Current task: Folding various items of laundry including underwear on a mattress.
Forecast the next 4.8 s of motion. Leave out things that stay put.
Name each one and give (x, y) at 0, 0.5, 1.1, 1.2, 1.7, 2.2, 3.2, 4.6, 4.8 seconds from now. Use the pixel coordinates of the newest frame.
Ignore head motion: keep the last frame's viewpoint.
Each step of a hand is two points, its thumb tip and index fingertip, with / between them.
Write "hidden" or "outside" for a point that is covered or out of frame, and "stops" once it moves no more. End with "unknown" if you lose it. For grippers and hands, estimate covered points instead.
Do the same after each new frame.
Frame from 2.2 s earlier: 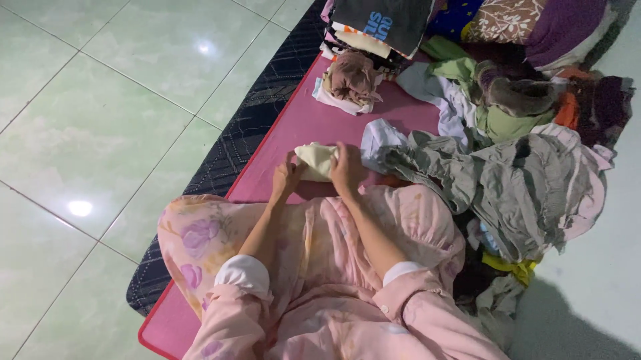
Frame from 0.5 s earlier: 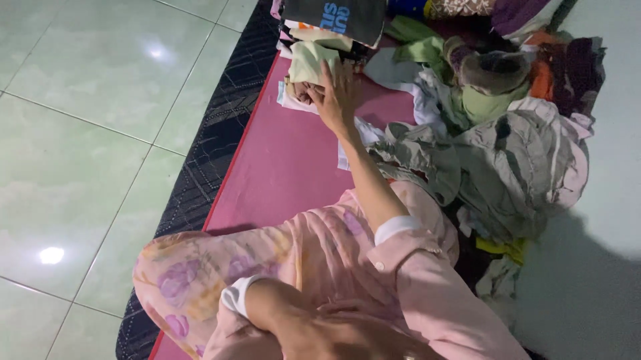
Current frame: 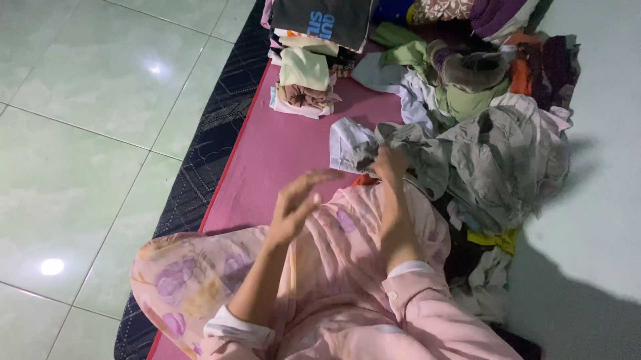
gray underwear: (409, 153) (317, 155) (291, 180) (293, 180) (296, 189) (293, 182) (293, 178) (290, 182) (286, 187)
left hand: (319, 201)/(333, 185) (320, 190)/(303, 164) (231, 190)/(237, 172) (235, 192)/(241, 170) (238, 177)/(243, 169) (259, 181)/(258, 174) (228, 176)/(226, 173) (284, 192)/(285, 183) (286, 200)/(286, 196)
right hand: (376, 158)/(381, 148) (339, 148)/(338, 140) (351, 152)/(350, 139) (347, 155)/(349, 142) (346, 149)/(343, 137) (323, 157)/(322, 153) (347, 138)/(351, 132) (309, 176)/(318, 160) (306, 177)/(315, 166)

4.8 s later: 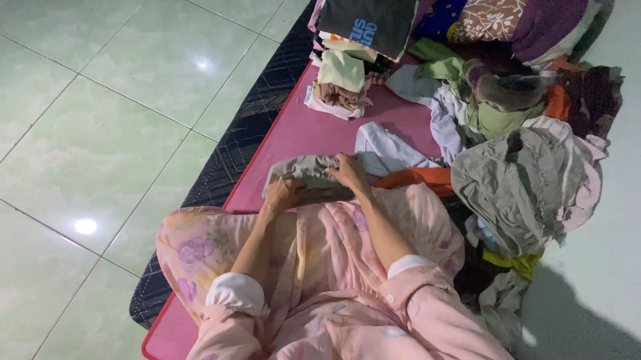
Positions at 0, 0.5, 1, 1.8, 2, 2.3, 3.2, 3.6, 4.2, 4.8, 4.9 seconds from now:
gray underwear: (306, 174) (308, 164) (310, 173) (301, 165) (313, 157) (383, 121) (388, 111) stops
gray underwear: (512, 189) (512, 189) (512, 189) (512, 189) (512, 189) (512, 189) (512, 189) (503, 179) (503, 179) (354, 187) (346, 181)
left hand: (304, 188)/(305, 183) (307, 177)/(288, 160) (313, 181)/(313, 171) (303, 172)/(304, 162) (307, 173)/(307, 159) (329, 181)/(329, 168) (334, 184)/(334, 175) (426, 209)/(431, 197) (448, 188)/(463, 165) (341, 196)/(344, 193) (332, 194)/(339, 191)
right hand: (326, 169)/(336, 160) (319, 164)/(330, 158) (316, 170)/(313, 153) (310, 174)/(314, 150) (320, 165)/(329, 136) (380, 130)/(395, 128) (444, 137)/(453, 130) (494, 185)/(514, 180) (466, 174)/(472, 169) (376, 174)/(387, 177) (365, 169)/(367, 171)

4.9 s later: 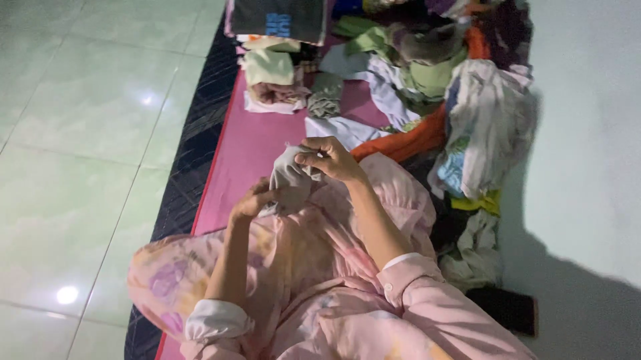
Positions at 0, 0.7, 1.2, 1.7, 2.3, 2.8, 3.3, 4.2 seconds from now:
gray underwear: (292, 178) (267, 160) (260, 178) (255, 184) (256, 178) (265, 187) (262, 194) (268, 185)
left hand: (283, 195)/(290, 190) (226, 167)/(219, 157) (156, 165)/(168, 161) (196, 186)/(187, 182) (200, 170)/(200, 160) (226, 217)/(230, 209) (254, 211)/(247, 193) (260, 188)/(262, 182)
right hand: (298, 162)/(301, 163) (300, 145)/(312, 135) (313, 119)/(324, 123) (300, 157)/(308, 155) (288, 137)/(286, 132) (313, 170)/(307, 169) (284, 187)/(286, 161) (274, 176)/(270, 177)

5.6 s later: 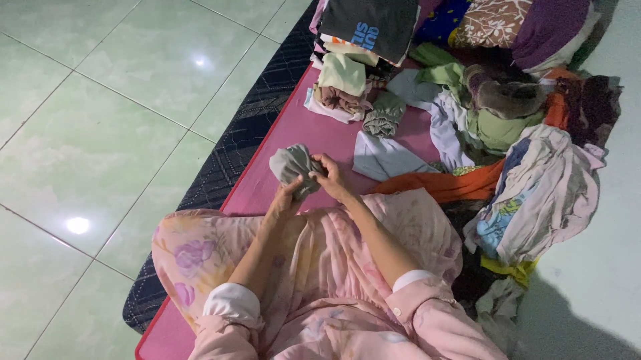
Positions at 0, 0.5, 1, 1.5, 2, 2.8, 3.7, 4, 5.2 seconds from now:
gray underwear: (295, 168) (296, 167) (300, 172) (303, 177) (308, 178) (365, 152) (384, 112) stops
pale pink underwear: (551, 190) (551, 190) (551, 190) (551, 190) (551, 190) (551, 190) (551, 190) (551, 190) (574, 192)
left hand: (300, 176)/(305, 169) (302, 179)/(302, 169) (293, 172)/(290, 160) (291, 171)/(291, 168) (290, 167)/(289, 162) (320, 191)/(318, 166) (325, 204)/(325, 175) (325, 204)/(325, 175) (467, 217)/(470, 209)
right hand: (311, 175)/(309, 159) (311, 170)/(315, 161) (317, 178)/(314, 163) (308, 182)/(314, 155) (317, 177)/(320, 165) (375, 153)/(368, 149) (381, 125)/(392, 113) (392, 136)/(401, 126) (536, 194)/(548, 191)

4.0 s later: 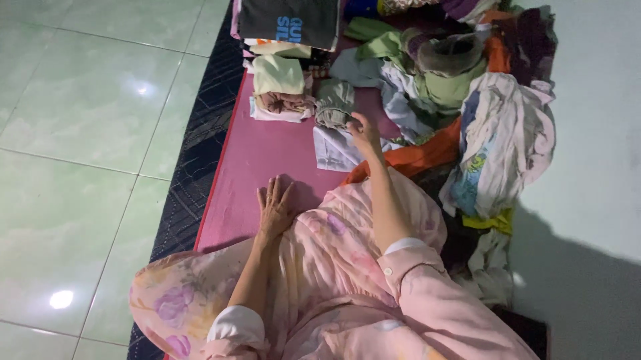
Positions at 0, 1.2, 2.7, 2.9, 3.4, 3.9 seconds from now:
pale pink underwear: (509, 138) (521, 135) (308, 186) (283, 191) (267, 181) (272, 183)
left hand: (300, 209)/(292, 181) (438, 185)/(439, 176) (299, 182)/(308, 169) (281, 188)/(283, 174) (228, 191)/(221, 178) (227, 192)/(223, 184)
right hand: (347, 123)/(354, 111) (497, 144)/(507, 138) (320, 157)/(310, 148) (290, 167)/(281, 162) (311, 149)/(313, 143) (318, 143)/(319, 142)

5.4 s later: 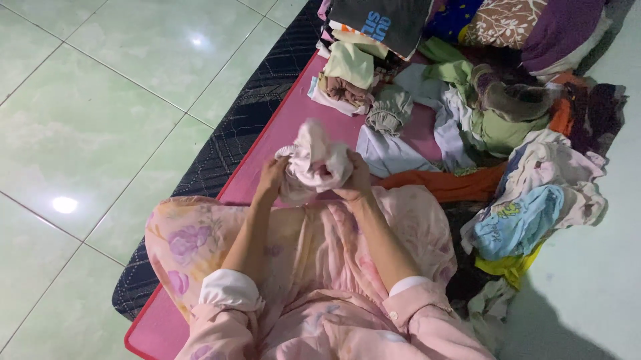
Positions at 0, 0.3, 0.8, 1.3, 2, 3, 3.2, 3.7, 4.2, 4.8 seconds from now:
pale pink underwear: (314, 162) (315, 167) (301, 174) (304, 169) (316, 143) (307, 168) (309, 166) (307, 168) (314, 150) (301, 140)
left hand: (287, 156)/(294, 156) (289, 159)/(305, 156) (300, 173)/(304, 177) (252, 146)/(259, 155) (252, 139)/(258, 132) (277, 147)/(266, 148) (285, 157)/(275, 154) (234, 153)/(226, 153) (286, 137)/(274, 111) (335, 201)/(335, 172)
right hand: (345, 150)/(331, 150) (352, 146)/(333, 144) (325, 154)/(322, 142) (363, 143)/(359, 141) (386, 138)/(380, 132) (342, 155)/(353, 154) (348, 152)/(353, 146) (392, 149)/(395, 153) (354, 137)/(357, 117) (328, 169)/(328, 159)

